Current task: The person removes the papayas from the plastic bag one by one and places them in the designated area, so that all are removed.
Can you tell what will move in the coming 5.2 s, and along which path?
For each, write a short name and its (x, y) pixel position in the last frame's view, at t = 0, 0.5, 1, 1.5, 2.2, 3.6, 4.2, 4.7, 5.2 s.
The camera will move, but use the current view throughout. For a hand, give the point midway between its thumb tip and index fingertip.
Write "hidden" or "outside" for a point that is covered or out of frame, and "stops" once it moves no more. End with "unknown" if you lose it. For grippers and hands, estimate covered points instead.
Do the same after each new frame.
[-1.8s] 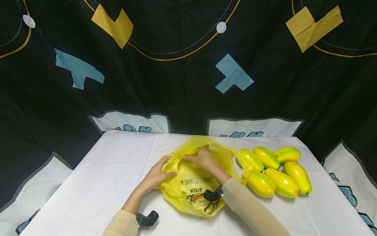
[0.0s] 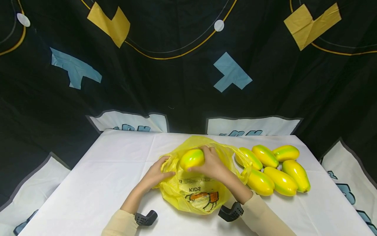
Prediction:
yellow-green papaya: (192, 159) (197, 165) (207, 168) (226, 162) (255, 153) (306, 152) (308, 158) (305, 161) (303, 162)
right hand: (189, 157) (193, 161) (202, 165) (222, 159) (252, 149) (306, 149) (309, 155) (304, 159) (303, 161)

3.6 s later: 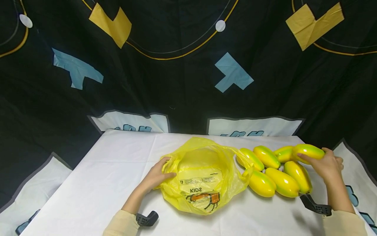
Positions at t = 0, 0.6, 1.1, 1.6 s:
yellow-green papaya: (308, 153) (310, 159) (307, 162) (305, 163)
right hand: (309, 150) (311, 156) (306, 160) (305, 162)

